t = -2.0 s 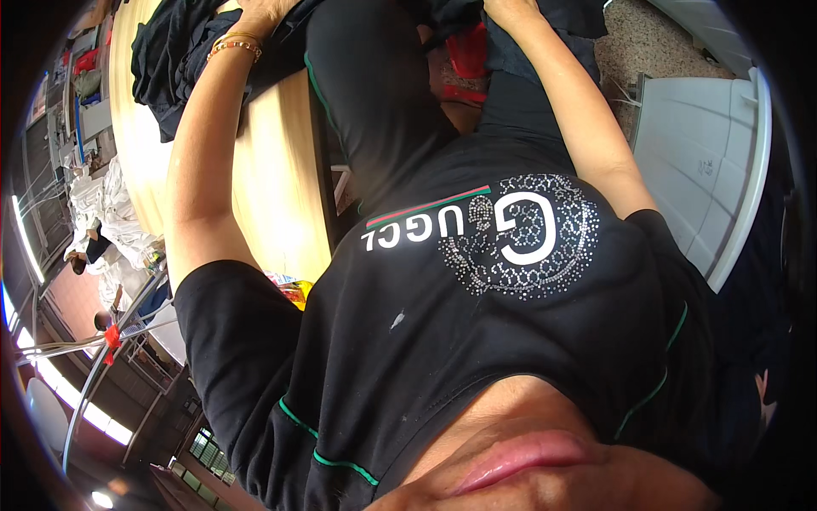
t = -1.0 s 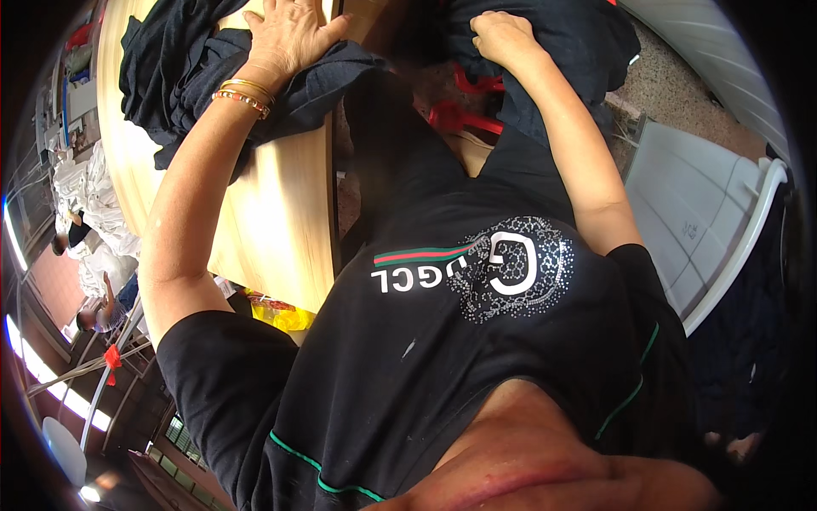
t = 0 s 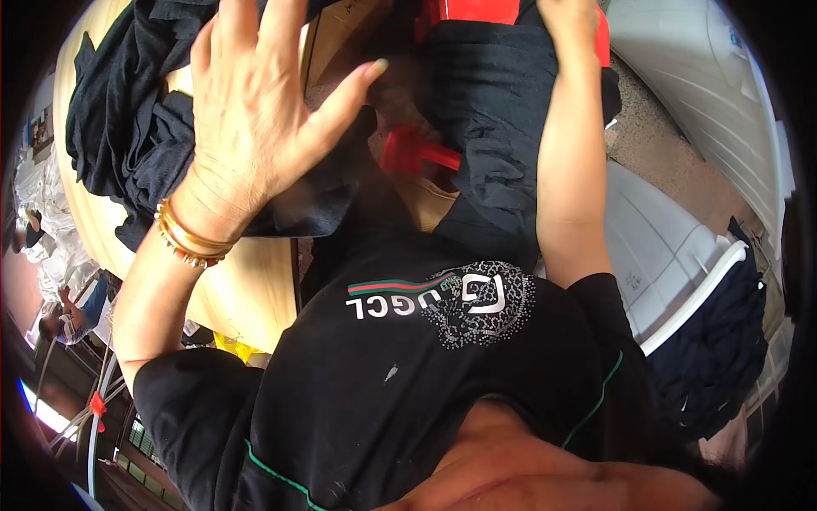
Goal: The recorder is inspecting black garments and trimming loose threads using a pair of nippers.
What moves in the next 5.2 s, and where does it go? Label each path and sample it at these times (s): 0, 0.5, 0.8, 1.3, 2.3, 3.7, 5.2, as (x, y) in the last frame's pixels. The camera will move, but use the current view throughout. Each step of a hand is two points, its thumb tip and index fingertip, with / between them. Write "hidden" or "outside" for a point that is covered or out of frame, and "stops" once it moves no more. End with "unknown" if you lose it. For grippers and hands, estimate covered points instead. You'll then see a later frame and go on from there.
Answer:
black buttoned garment: hidden hidden (382, 44) (382, 44) (397, 1) (507, 279) (520, 114)
left hand: (361, 63)/outside (386, 40)/(383, 40) (370, 48)/(370, 45) (383, 46)/(385, 35) (375, 25)/(373, 21) unknown
right hand: outside (580, 22)/(600, 15) (581, 25)/(602, 19) (576, 27)/(598, 16) (569, 25)/(591, 16) unknown

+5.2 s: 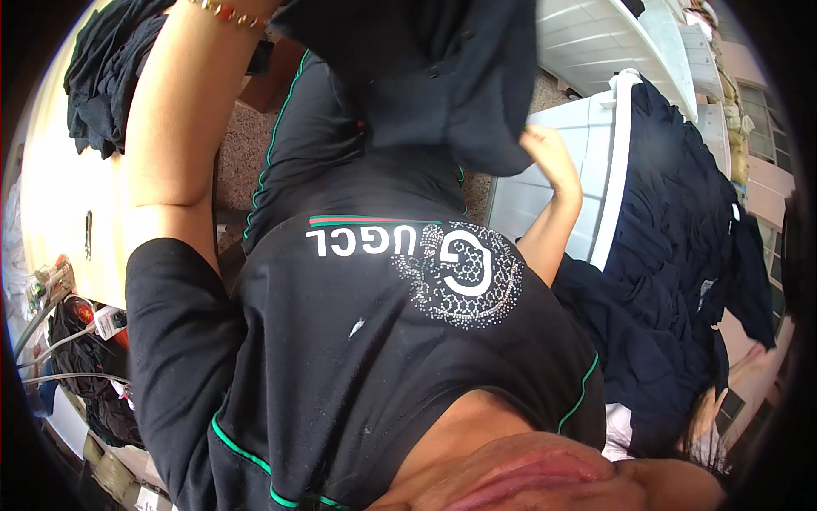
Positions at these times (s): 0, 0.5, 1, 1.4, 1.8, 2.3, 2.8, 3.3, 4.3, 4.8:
black buttoned garment: (440, 70) (403, 85) (372, 74) (375, 61) (498, 52) (428, 112) (410, 117) (414, 83) (407, 94) (400, 97)
right hand: (519, 133)/(519, 146) (480, 87)/(472, 70) (392, 26)/(363, 21) (402, 34)/(383, 24) (597, 22)/(593, 5) (455, 63)/(446, 47) (426, 84)/(409, 69) (444, 68)/(433, 48) (429, 62)/(419, 48) (428, 62)/(424, 49)

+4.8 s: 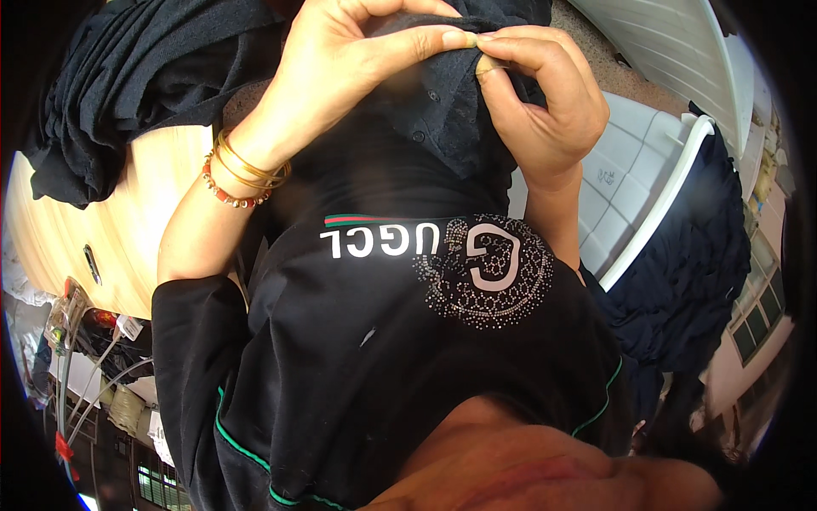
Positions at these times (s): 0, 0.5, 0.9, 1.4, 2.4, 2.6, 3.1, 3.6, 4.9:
black buttoned garment: (447, 102) (448, 117) (456, 118) (464, 119) (469, 128) (470, 128) (479, 123) (473, 115) (437, 80)
left hand: (455, 34)/(464, 19) (448, 57)/(465, 37) (453, 68)/(474, 49) (464, 66)/(470, 51) (463, 94)/(472, 80) (454, 90)/(466, 81) (457, 74)/(467, 65) (447, 62)/(456, 40) outside
right hand: (489, 52)/(489, 41) (481, 72)/(482, 32) (476, 80)/(492, 47) (474, 80)/(491, 52) (475, 95)/(490, 67) (500, 122)/(523, 96) (490, 92)/(507, 64) (493, 85)/(512, 63) (425, 88)/(444, 43)

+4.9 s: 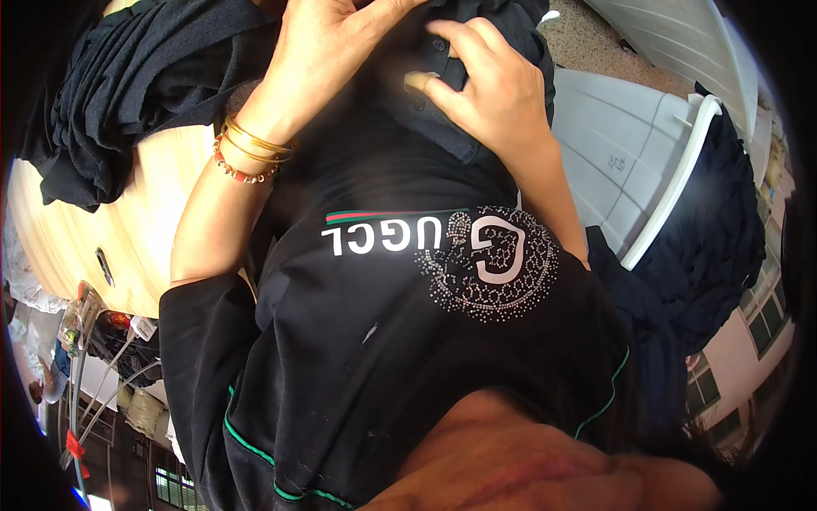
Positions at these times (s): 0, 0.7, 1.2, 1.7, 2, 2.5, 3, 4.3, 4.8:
black buttoned garment: (428, 70) (464, 82) (508, 78) (479, 84) (464, 84) (472, 87) (472, 92) (467, 100) (466, 101)
left hand: outside (388, 7)/outside (428, 5)/(437, 1) (472, 20)/(478, 4) (457, 5)/(468, 7) (454, 23)/(463, 13) (454, 36)/(465, 26) (453, 52)/(466, 33) (466, 41)/(476, 32)
right hand: (419, 80)/(434, 33) (551, 63)/(542, 39) (609, 75)/(611, 58) (495, 53)/(496, 35) (479, 56)/(478, 34) (495, 56)/(505, 51) (496, 59)/(501, 54) (498, 63)/(498, 36) (505, 54)/(503, 26)

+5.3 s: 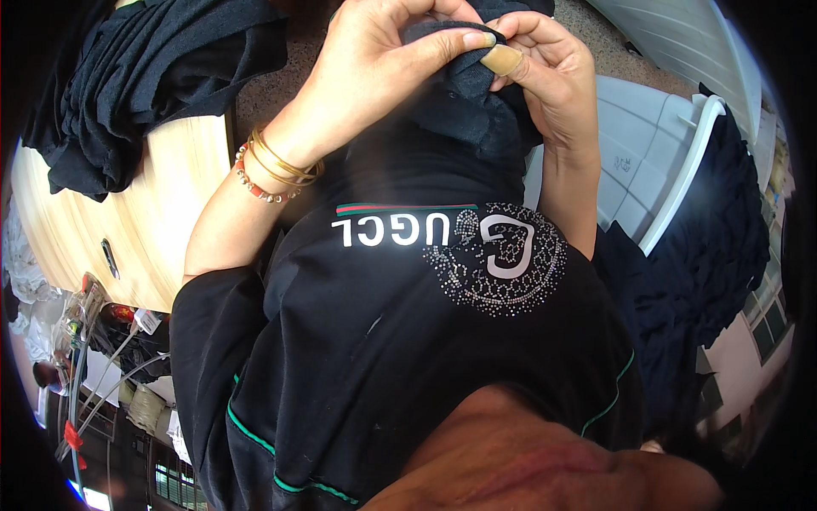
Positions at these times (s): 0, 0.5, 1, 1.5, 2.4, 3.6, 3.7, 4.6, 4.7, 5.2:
black buttoned garment: (470, 100) (472, 103) (481, 100) (476, 95) (488, 93) (483, 98) (495, 89) (456, 46) stops
left hand: (478, 39)/(476, 33) (472, 45)/(476, 33) (467, 46)/(479, 36) (453, 32)/(466, 18) (442, 30)/(480, 20) (452, 51)/(495, 42) (475, 4)/outside outside outside outside
right hand: (505, 54)/(495, 27) (514, 63)/(498, 40) (504, 57)/(507, 30) (493, 58)/(504, 33) (490, 54)/(504, 27) (498, 35)/(489, 13) (524, 29)/(532, 8) (510, 31)/(502, 16) (553, 26)/(540, 5) (555, 44)/(557, 22)

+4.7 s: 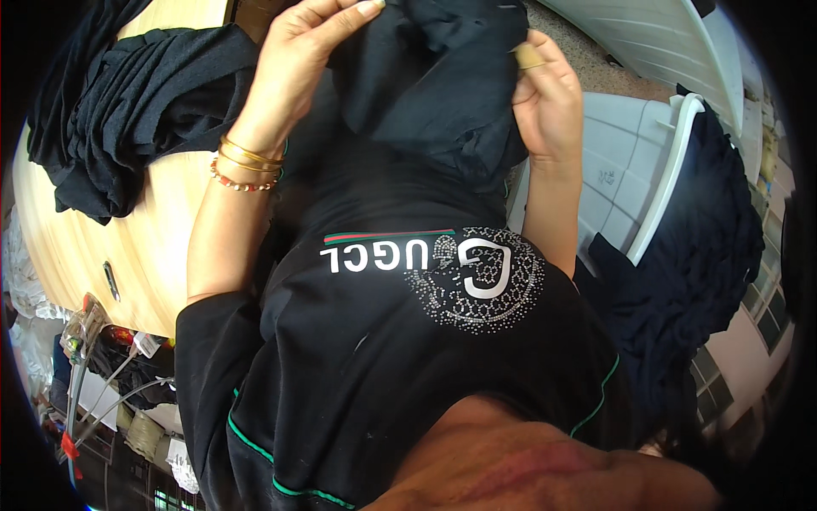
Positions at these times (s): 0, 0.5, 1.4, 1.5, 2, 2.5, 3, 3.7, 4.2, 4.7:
black buttoned garment: (434, 83) (425, 84) (443, 126) (443, 127) (453, 135) (452, 121) (450, 121) (447, 125) stops
left hand: (352, 14)/(363, 2) (306, 6)/(321, 8) (438, 75)/(436, 62) (439, 75)/(440, 66) (447, 110)/(453, 73) (440, 87)/(442, 58) (445, 88)/(452, 68) (455, 99)/(458, 75) (446, 83)/(458, 67) (446, 77)/(451, 58)
right hand: (520, 48)/(507, 29) (522, 66)/(523, 44) (466, 113)/(453, 96) (469, 110)/(456, 93) (489, 95)/(468, 82) (486, 84)/(467, 69) (489, 90)/(472, 75) (491, 98)/(472, 84) (490, 87)/(472, 72) (488, 80)/(475, 53)

